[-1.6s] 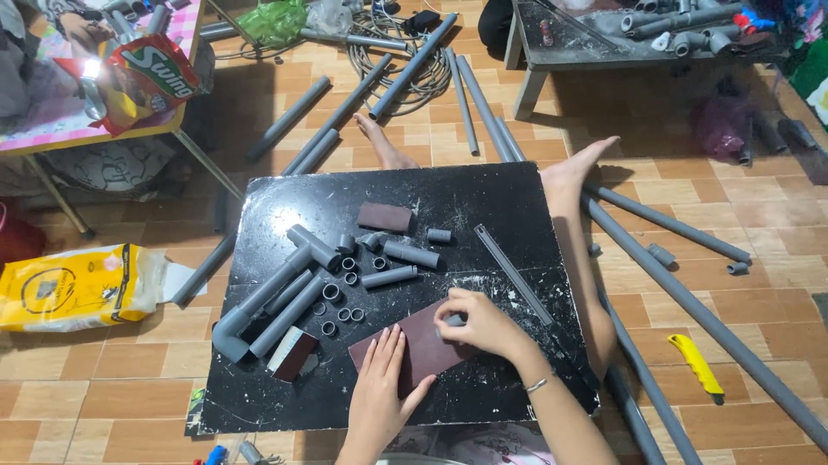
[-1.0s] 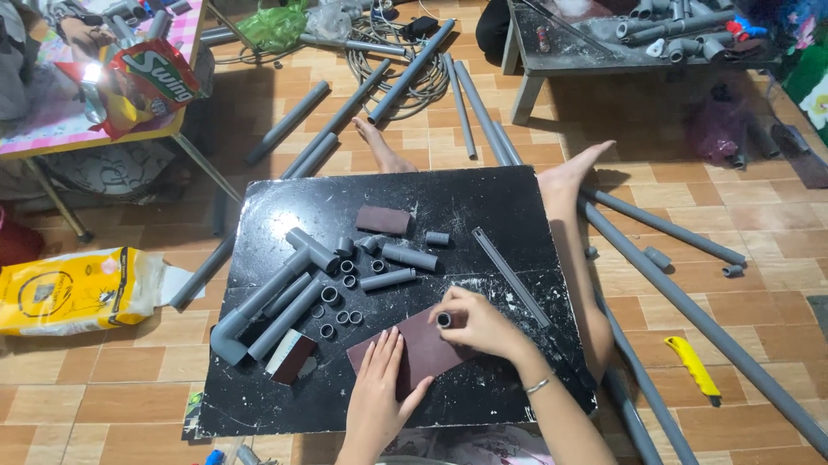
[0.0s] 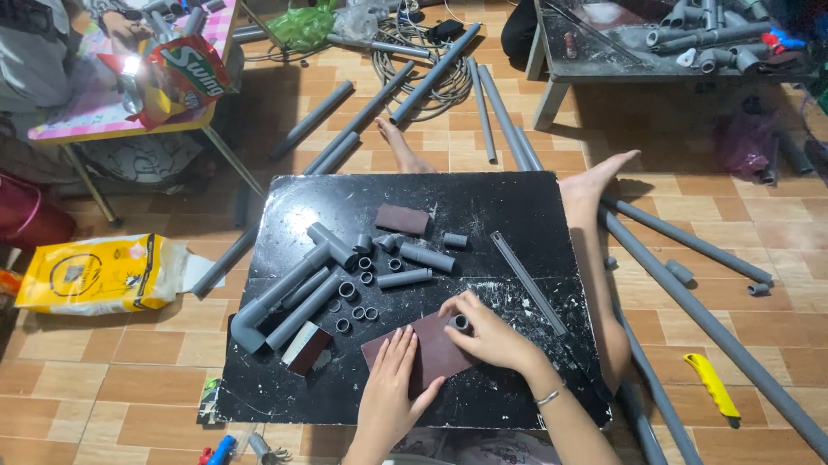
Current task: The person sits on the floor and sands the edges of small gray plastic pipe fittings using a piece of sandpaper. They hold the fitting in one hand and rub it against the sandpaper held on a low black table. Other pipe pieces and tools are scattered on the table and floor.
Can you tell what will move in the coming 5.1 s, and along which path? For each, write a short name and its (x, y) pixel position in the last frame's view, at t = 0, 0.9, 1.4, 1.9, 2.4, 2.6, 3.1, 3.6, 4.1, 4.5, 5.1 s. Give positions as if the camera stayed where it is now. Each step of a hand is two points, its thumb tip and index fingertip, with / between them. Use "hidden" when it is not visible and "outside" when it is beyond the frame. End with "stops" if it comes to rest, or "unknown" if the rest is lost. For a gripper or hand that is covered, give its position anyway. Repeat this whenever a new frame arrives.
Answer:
short gray plastic pipe piece: (461, 323) (454, 333) hidden hidden hidden hidden hidden hidden (446, 317) (444, 329) (451, 327)
right hand: (450, 330)/(445, 316) (432, 328)/(450, 331) (445, 305)/(452, 311) (420, 325)/(433, 328) (430, 334)/(438, 336) (440, 336)/(449, 339) (443, 321)/(457, 327) (452, 337)/(440, 316) (437, 325)/(436, 312) (434, 343)/(432, 315) (442, 334)/(442, 323)

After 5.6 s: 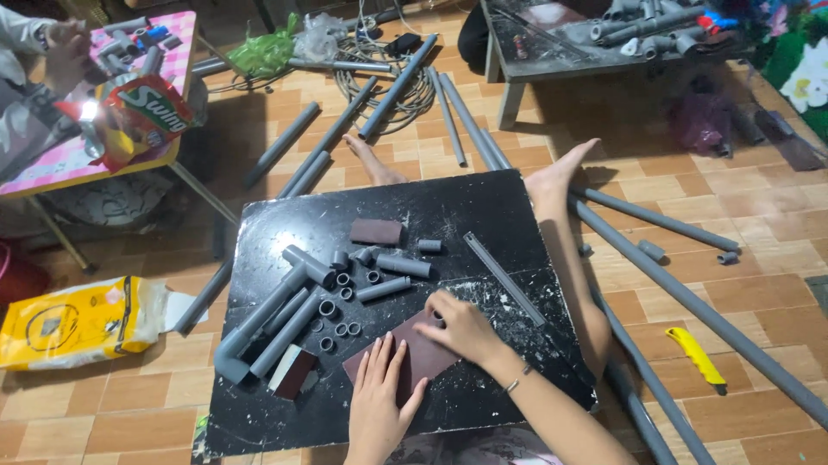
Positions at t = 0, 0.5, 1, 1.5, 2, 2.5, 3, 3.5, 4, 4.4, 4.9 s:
short gray plastic pipe piece: (439, 315) (435, 327) (431, 339) (427, 352) (442, 331) (430, 339) (442, 323) (426, 320) (430, 340) (430, 347) (425, 342)
right hand: (419, 326)/(433, 316) (415, 345)/(419, 344) (410, 339)/(418, 345) (420, 360)/(419, 348) (436, 344)/(431, 337) (423, 355)/(417, 346) (438, 337)/(432, 328) (425, 336)/(411, 310) (435, 356)/(416, 352) (422, 366)/(415, 365) (417, 358)/(409, 350)

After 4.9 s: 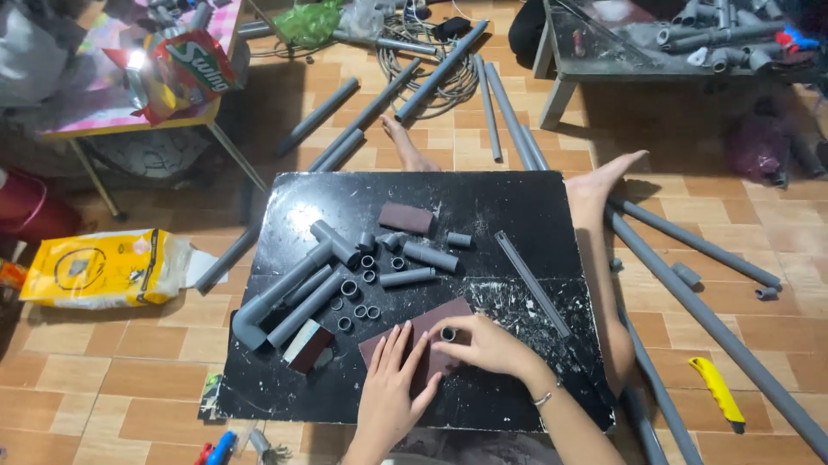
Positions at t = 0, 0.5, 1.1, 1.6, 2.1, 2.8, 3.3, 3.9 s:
short gray plastic pipe piece: (449, 335) (463, 313) (458, 315) (457, 317) (446, 329) (451, 316) (454, 312) (447, 326)
right hand: (440, 350)/(431, 340) (450, 322)/(450, 313) (451, 329)/(452, 316) (450, 328)/(444, 315) (441, 346)/(441, 332) (448, 325)/(447, 311) (452, 321)/(448, 308) (443, 339)/(446, 327)

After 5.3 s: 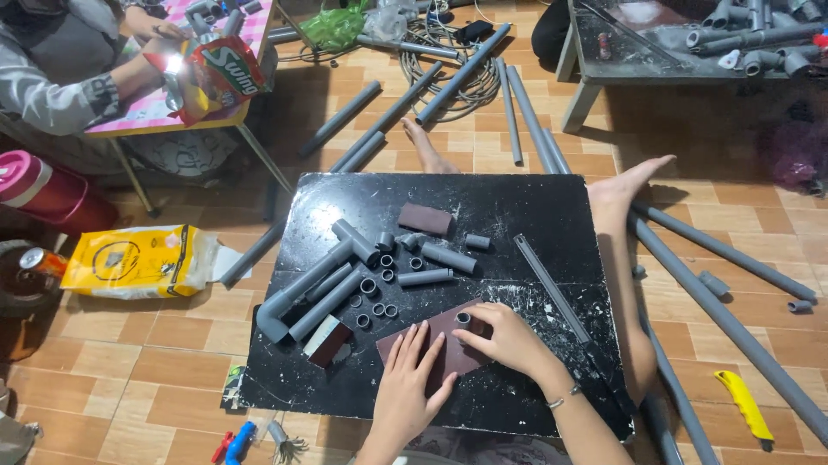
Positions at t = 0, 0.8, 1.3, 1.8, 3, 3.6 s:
short gray plastic pipe piece: (463, 320) (479, 318) (488, 294) (515, 275) (471, 327) (477, 318)
right hand: (459, 336)/(463, 318) (485, 329)/(469, 311) (499, 297)/(492, 284) (528, 281)/(525, 265) (468, 342)/(460, 328) (476, 330)/(467, 315)

